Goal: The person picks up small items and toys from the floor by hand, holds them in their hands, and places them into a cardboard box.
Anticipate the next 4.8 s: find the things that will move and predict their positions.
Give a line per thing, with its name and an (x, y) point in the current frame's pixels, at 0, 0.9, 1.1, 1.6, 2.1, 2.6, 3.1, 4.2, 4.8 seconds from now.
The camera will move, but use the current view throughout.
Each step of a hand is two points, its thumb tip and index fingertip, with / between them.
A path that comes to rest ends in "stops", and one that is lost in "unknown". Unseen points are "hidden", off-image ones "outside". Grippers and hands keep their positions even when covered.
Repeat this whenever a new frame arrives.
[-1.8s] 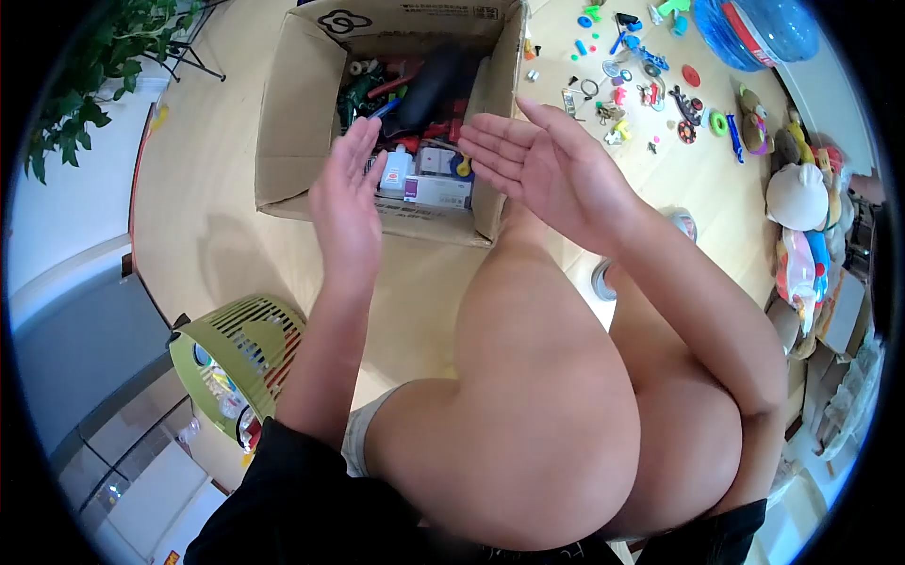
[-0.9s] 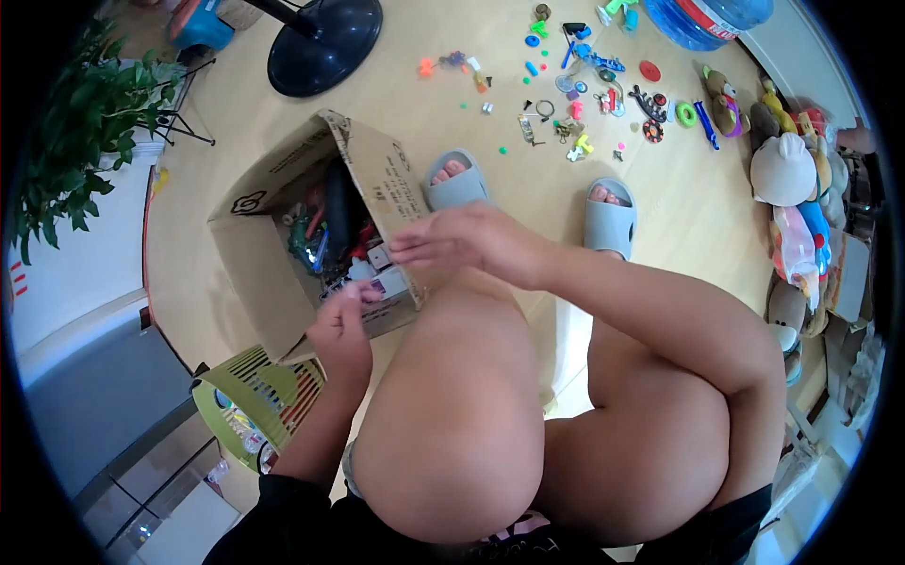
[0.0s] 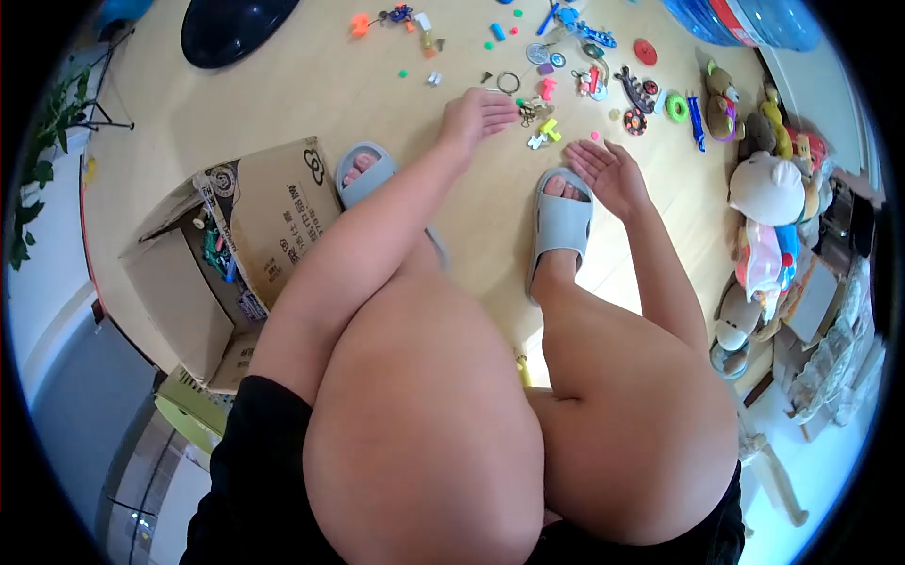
yellow plastic T-shaped piece: (550, 129) (550, 129) (550, 129) (550, 129) (553, 134) (546, 139) (538, 139) (436, 180) (334, 295)
brass binder clip: (527, 113) hidden hidden hidden hidden hidden hidden hidden (383, 312)
left hand: (487, 90)/(511, 103) (527, 99)/(544, 118) (526, 97)/(544, 118) (510, 85)/(537, 112) (512, 83)/(543, 119) (514, 93)/(543, 129) (510, 101)/(537, 132) (380, 198)/(453, 213) (272, 391)/(300, 345)
right hand: (607, 142)/(580, 143) (605, 138)/(582, 142) (595, 131)/(571, 136) (594, 126)/(571, 132) (587, 122)/(565, 127) (582, 121)/(561, 131) (586, 136)/(558, 144) (519, 167)/(453, 210) (417, 317)/(360, 352)

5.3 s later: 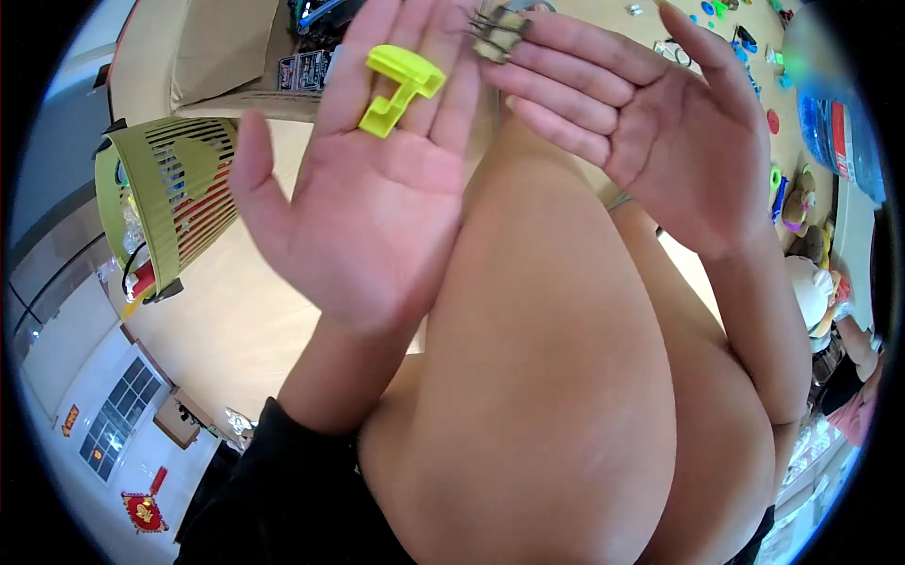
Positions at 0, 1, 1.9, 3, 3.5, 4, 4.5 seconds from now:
yellow plastic T-shaped piece: (400, 85) (365, 114) (297, 46) stops
left hand: (246, 147)/outside (209, 167)/(300, 78) (96, 115)/(177, 22) (691, 70)/(672, 92) (705, 48)/(690, 77) (708, 75)/(694, 100) (678, 66)/(677, 105)
right hand: (669, 8)/(521, 32) (510, 38)/(415, 79) (606, 71)/(544, 92) (735, 174)/(711, 161) (737, 152)/(711, 140) (722, 131)/(694, 127) (712, 106)/(682, 108)

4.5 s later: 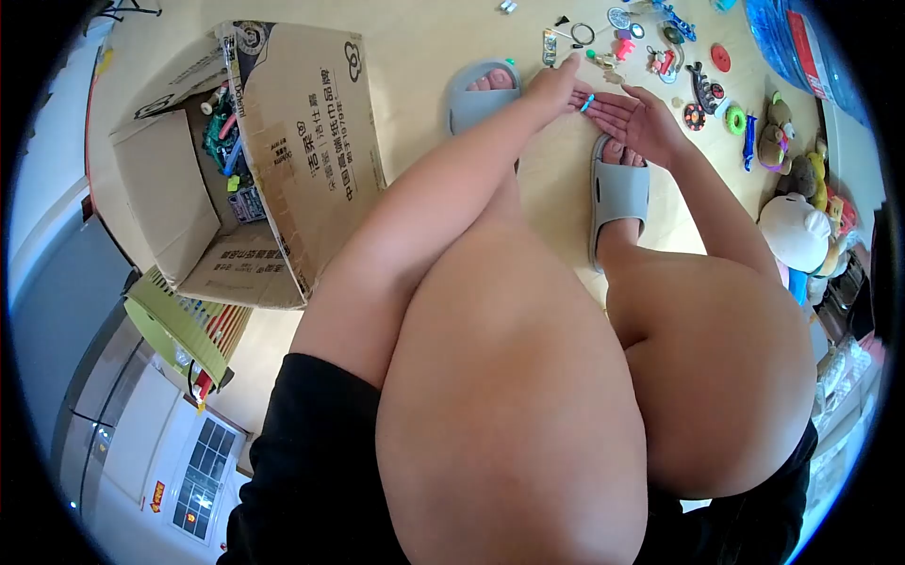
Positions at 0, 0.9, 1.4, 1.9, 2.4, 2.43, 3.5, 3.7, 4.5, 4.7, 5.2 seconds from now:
small blue and white bear charm: (587, 103) (566, 84) (558, 106) (578, 131) (577, 146) (575, 146) (564, 153) (561, 155) (571, 167) (575, 166) (582, 177)
left hand: (574, 53)/(591, 90) (535, 35)/(571, 73) (533, 46)/(562, 92) (548, 59)/(583, 116) (560, 69)/(586, 132) (560, 71)/(584, 132) (577, 91)/(572, 138) (571, 90)/(573, 142) (579, 98)/(582, 154) (579, 98)/(587, 154) (588, 119)/(595, 170)
right hand: (626, 84)/(593, 97) (636, 87)/(608, 102) (602, 92)/(573, 103) (624, 119)/(598, 125) (635, 140)/(601, 145) (634, 140)/(600, 146) (609, 149)/(585, 149) (616, 150)/(586, 153) (618, 155)/(588, 160) (628, 160)/(599, 165) (645, 167)/(620, 181)

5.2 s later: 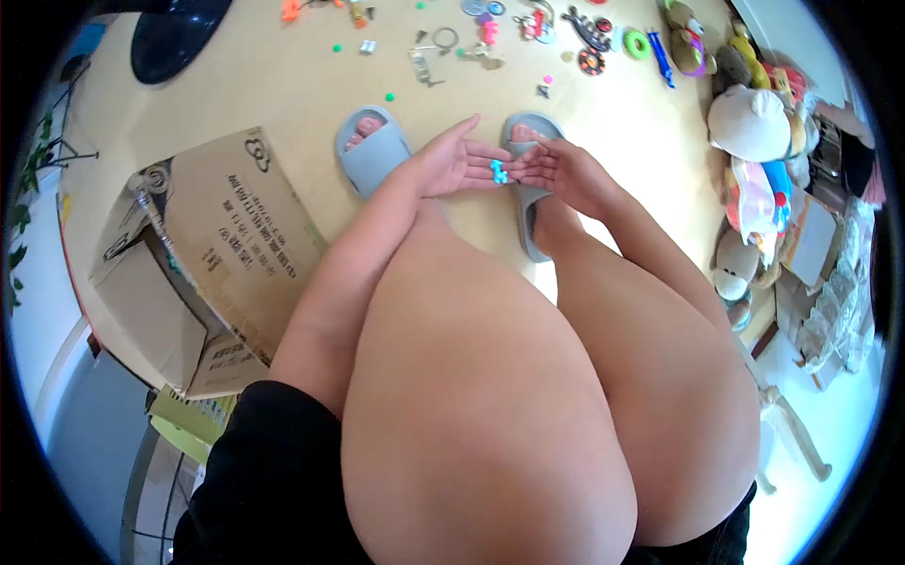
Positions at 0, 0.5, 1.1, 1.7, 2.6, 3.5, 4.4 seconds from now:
small blue and white bear charm: (498, 172) (482, 146) (483, 139) (482, 137) (492, 169) (493, 150) (179, 406)
left hand: (477, 115)/(508, 159) (453, 107)/(487, 132) (449, 100)/(485, 124) (446, 97)/(486, 125) (477, 117)/(503, 157) (480, 88)/(507, 130) (150, 419)/(158, 390)
right hand: (545, 134)/(528, 159) (550, 135)/(521, 145) (525, 103)/(510, 122) (517, 101)/(501, 123) (529, 128)/(511, 144) (524, 190)/(510, 166) (181, 464)/(192, 439)

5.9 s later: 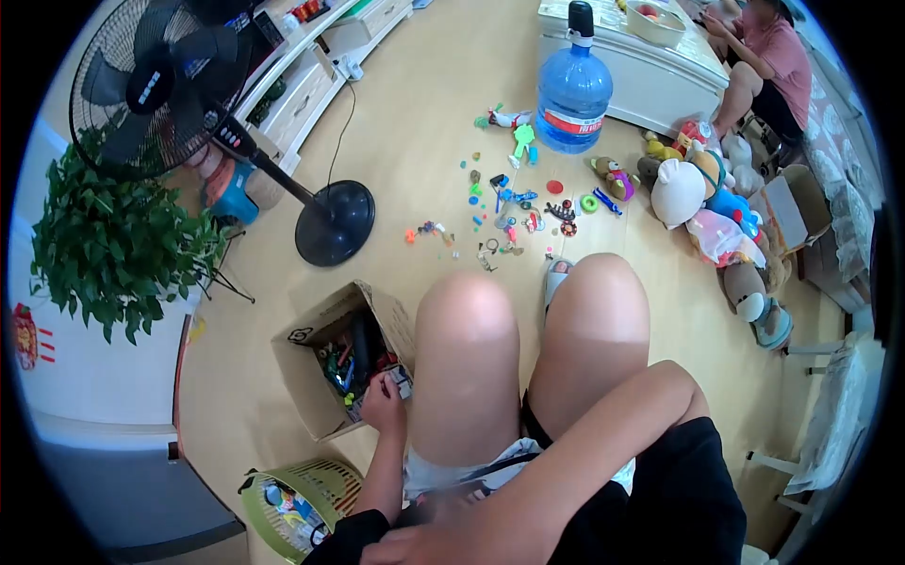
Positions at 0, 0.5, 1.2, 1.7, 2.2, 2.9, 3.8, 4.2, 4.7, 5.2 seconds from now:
left hand: (387, 376)/(387, 378) (399, 383)/(397, 390) (401, 385)/(396, 392) (407, 385)/(400, 386) (404, 385)/(399, 381) (417, 364)/(412, 359) (480, 348)/(478, 353) (500, 334)/(499, 339) (504, 290)/(502, 297) (500, 298)/(500, 305)
right hand: outside outside outside outside outside/(320, 540) (491, 409)/(485, 415) (463, 367)/(454, 378) (522, 362)/(515, 375) (542, 332)/(538, 352) (615, 345)/(590, 389)

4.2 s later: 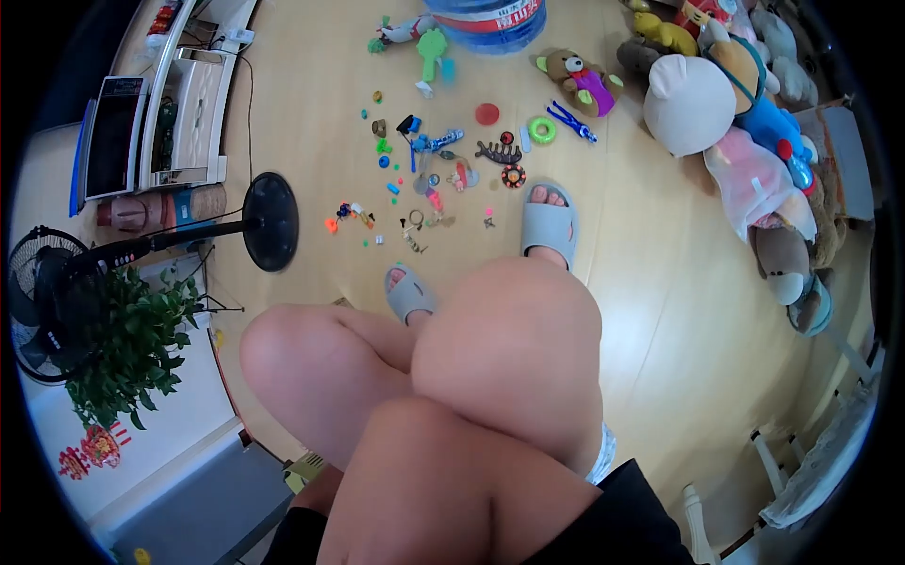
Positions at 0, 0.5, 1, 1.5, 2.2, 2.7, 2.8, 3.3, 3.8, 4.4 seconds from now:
left hand: (420, 359)/(425, 357) (414, 309)/(420, 309) (412, 318)/(419, 319) (414, 365)/(422, 366) (377, 285)/(382, 284) (361, 242)/(372, 245) (364, 243)/(376, 245) (344, 241)/(356, 239) (366, 236)/(379, 236) (362, 237)/(381, 239)
right hand: (455, 379)/(452, 388) (421, 414)/(427, 422) outside (293, 288)/(289, 283) (485, 139)/(486, 144) (415, 100)/(415, 105) (433, 91)/(435, 97) (419, 128)/(420, 146) (435, 198)/(436, 214) (411, 198)/(406, 209)

